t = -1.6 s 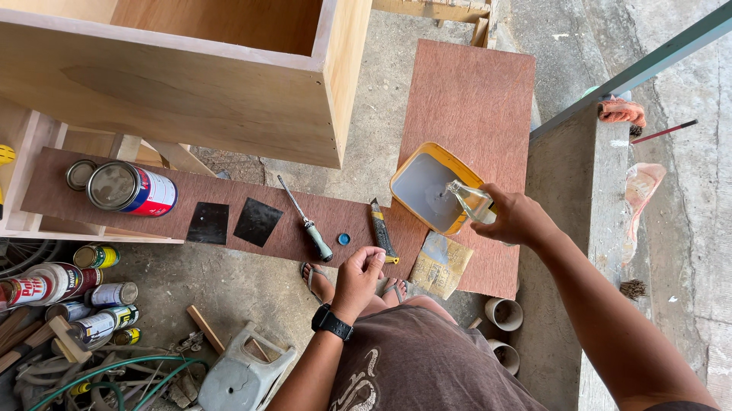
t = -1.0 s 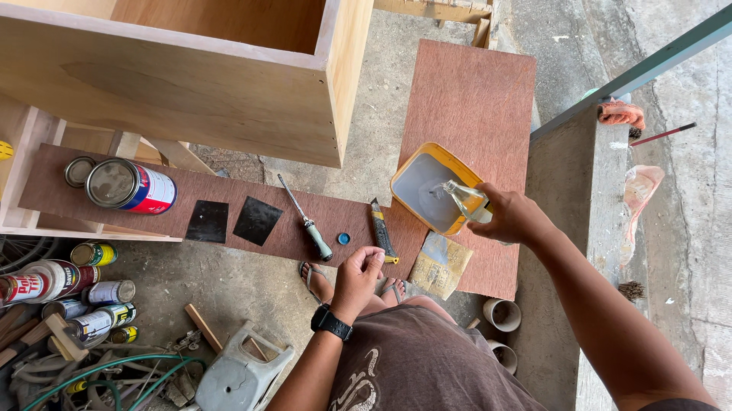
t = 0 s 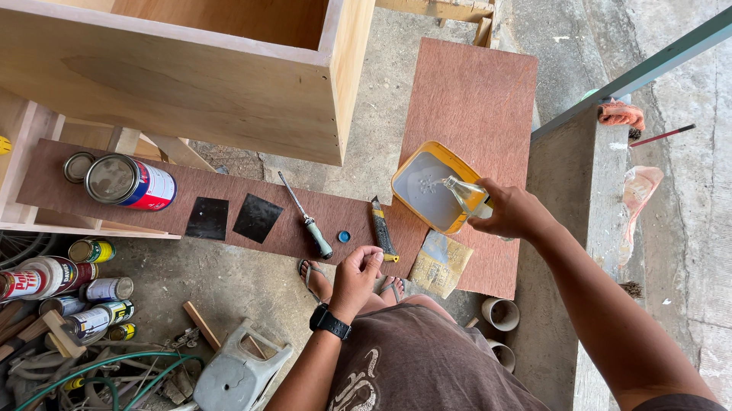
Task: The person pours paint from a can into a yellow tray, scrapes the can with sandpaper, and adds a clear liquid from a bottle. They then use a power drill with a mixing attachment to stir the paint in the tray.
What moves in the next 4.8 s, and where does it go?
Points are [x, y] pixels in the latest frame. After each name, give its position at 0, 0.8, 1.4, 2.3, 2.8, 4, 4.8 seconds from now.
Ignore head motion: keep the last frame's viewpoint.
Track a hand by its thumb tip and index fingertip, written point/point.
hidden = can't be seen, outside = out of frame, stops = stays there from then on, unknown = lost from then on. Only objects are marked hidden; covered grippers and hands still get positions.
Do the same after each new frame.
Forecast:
clear glass bottle: [469, 198] [470, 198] [475, 192] [437, 201] [318, 239] [327, 237] [326, 238]
left hand: [380, 254]/[382, 252] [380, 257]/[382, 254] [382, 256]/[384, 254] [376, 258]/[377, 256] [337, 270]/[303, 228] [350, 259]/[331, 216] [351, 258]/[330, 217]
right hand: [472, 224]/[476, 190] [472, 224]/[477, 192] [463, 218]/[477, 178] [418, 223]/[445, 182] [305, 267]/[312, 215] [439, 229]/[437, 237] [469, 222]/[474, 218]

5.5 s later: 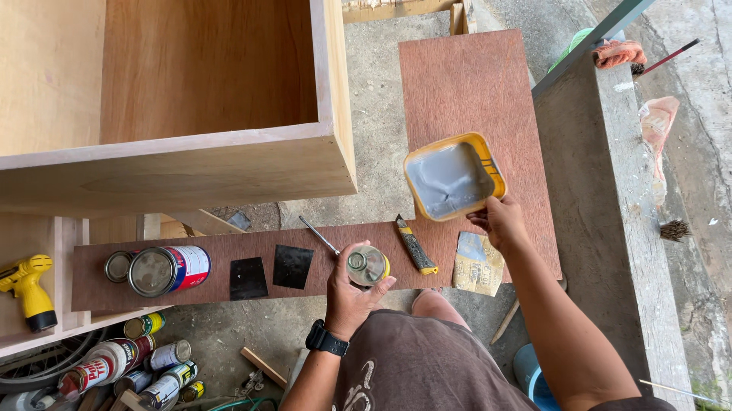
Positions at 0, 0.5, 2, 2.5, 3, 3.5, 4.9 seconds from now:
clear glass bottle: [365, 265] [365, 267] [363, 265] [355, 267] [325, 275] [284, 292] [318, 282]
small blue bottle cap: [378, 262] [378, 262] [378, 262] [378, 262] [378, 262] [378, 262] [337, 264]
left hand: [395, 279]/[363, 245] [395, 280]/[363, 247] [392, 278]/[359, 245] [386, 279]/[352, 246] [354, 281]/[314, 256] [313, 293]/[276, 279] [337, 292]/[311, 262]
right hand: [483, 203]/[485, 196] [490, 201]/[490, 193] [490, 196]/[489, 189] [498, 195]/[497, 190] [499, 195]/[500, 190] [514, 184]/[511, 202] [343, 266]/[338, 251]

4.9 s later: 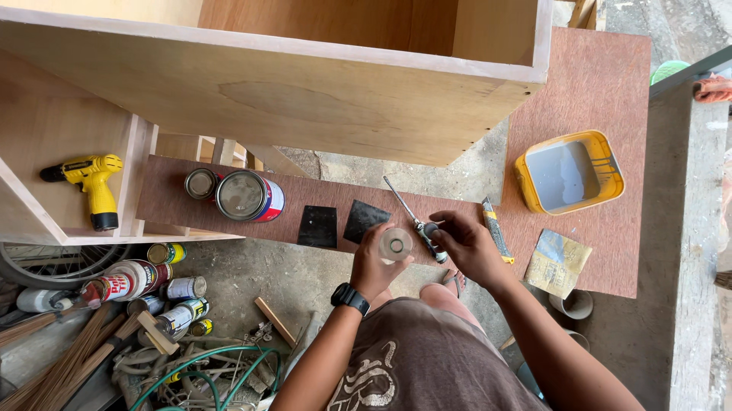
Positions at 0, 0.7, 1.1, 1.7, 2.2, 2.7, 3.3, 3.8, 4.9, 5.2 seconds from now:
clear glass bottle: [395, 244] [391, 239] [401, 250] [391, 244] [239, 305] [80, 135] hidden hidden hidden hidden
small blue bottle cap: [431, 229] [401, 240] [364, 251] [301, 269] [240, 287] [66, 119] hidden hidden hidden hidden
yellow cordless drill: [93, 180] [93, 180] [93, 180] [93, 180] [93, 180] [93, 180] [93, 180] [124, 173] [446, 358] outside
left hand: [412, 259]/[392, 223] [392, 259]/[388, 216] [399, 230]/[399, 215] [395, 244]/[389, 238] [223, 327]/[206, 303] [149, 320]/[164, 319] [128, 252]/[134, 239] [109, 279]/[133, 261] [425, 298]/[453, 256] [595, 372]/[580, 339]
right hand: [432, 233]/[429, 218] [403, 240]/[398, 230] [398, 234]/[389, 231] [389, 251]/[381, 237] [251, 300]/[226, 286] [73, 128]/[72, 114] [75, 112]/[79, 103] [114, 206]/[132, 198] [420, 353]/[427, 349] outside

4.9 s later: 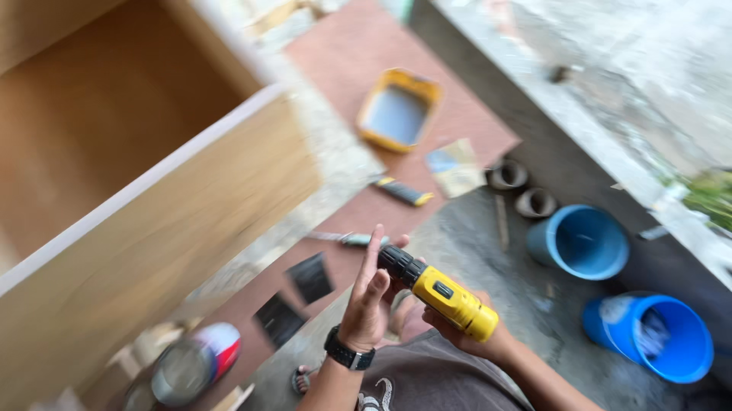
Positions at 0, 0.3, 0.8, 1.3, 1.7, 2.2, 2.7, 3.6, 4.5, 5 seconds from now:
yellow cordless drill: [446, 299] [582, 261] [721, 260] [701, 264] [702, 255] outside [707, 200] [688, 190] [684, 173] [679, 167]
metal mixing rod with paddle: hidden hidden [722, 147] [676, 174] [670, 171] outside [689, 67] [556, 84] [559, 73] [563, 70]
left hand: [378, 275]/[379, 229] [532, 206]/[512, 195] [582, 190]/[578, 196] [628, 203]/[618, 200] [622, 201]/[615, 203] [693, 150]/[700, 156] [639, 122]/[650, 128] [600, 127]/[618, 130] [596, 112]/[611, 124] [572, 116]/[588, 118]
right hand: [427, 315]/[429, 308] [550, 274]/[560, 279] [683, 250]/[692, 255] [671, 254]/[666, 256] [672, 248]/[668, 248] [721, 229]/[714, 228] [643, 220]/[650, 203] [592, 227]/[591, 208] [589, 215]/[587, 207] [596, 207]/[592, 203]

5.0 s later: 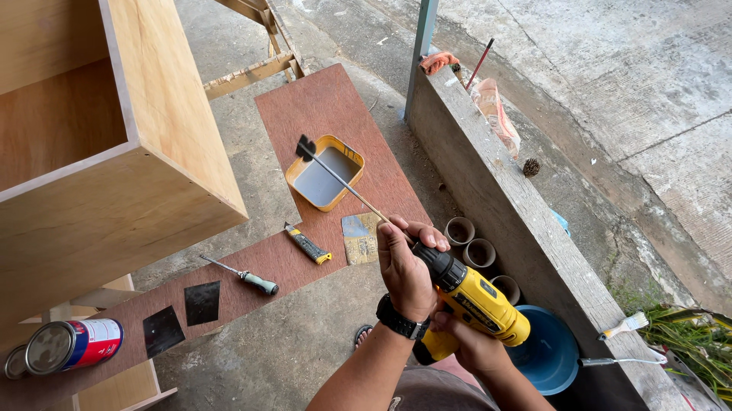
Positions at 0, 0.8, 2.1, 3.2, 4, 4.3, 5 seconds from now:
yellow plastic paint tray: [325, 172] [325, 172] [333, 182] stops
yellow cordless drill: [479, 303] [442, 166] [334, 113] [316, 121] [310, 125] [315, 123] [339, 108]
metal mixing rod with paddle: [348, 186] [349, 175] [310, 157] [295, 162] [290, 163] [297, 162] [316, 149]
left hand: [385, 226]/[406, 231] [395, 216]/[400, 219] [332, 220]/[319, 216] stops
right hand: [438, 318]/[438, 312] [435, 193]/[447, 197] [343, 133]/[349, 119] [323, 141]/[336, 125] [319, 143]/[331, 128] [323, 141]/[334, 128] [348, 129]/[358, 113]

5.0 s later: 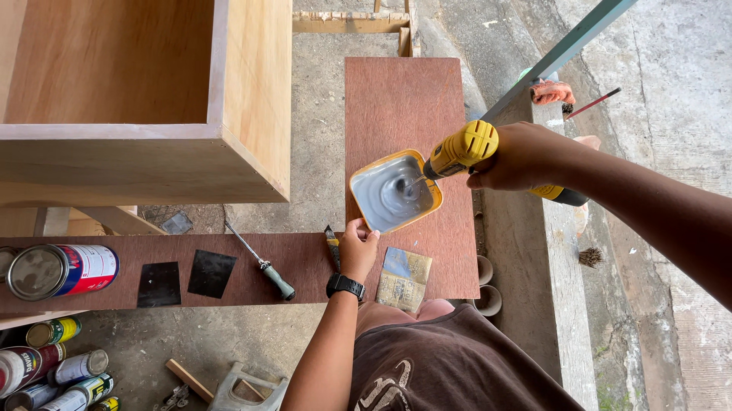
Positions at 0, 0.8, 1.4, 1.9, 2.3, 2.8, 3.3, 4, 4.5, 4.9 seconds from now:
yellow cordless drill: [464, 151] [477, 168] [451, 176] [424, 175] [413, 166] [415, 156] [438, 144] [472, 157] [446, 169] [413, 162]
metal mixing rod with paddle: [413, 183] [422, 202] [401, 209] [384, 209] [382, 199] [386, 191] [399, 181] [420, 195] [399, 205] [372, 199]
right hand: [465, 184]/[481, 163] [477, 201]/[491, 180] [453, 209]/[469, 190] [429, 207]/[449, 192] [420, 194]/[441, 180] [423, 186]/[439, 170] [443, 178]/[459, 161] [475, 192]/[488, 170] [448, 202]/[463, 183] [420, 193]/[436, 175]

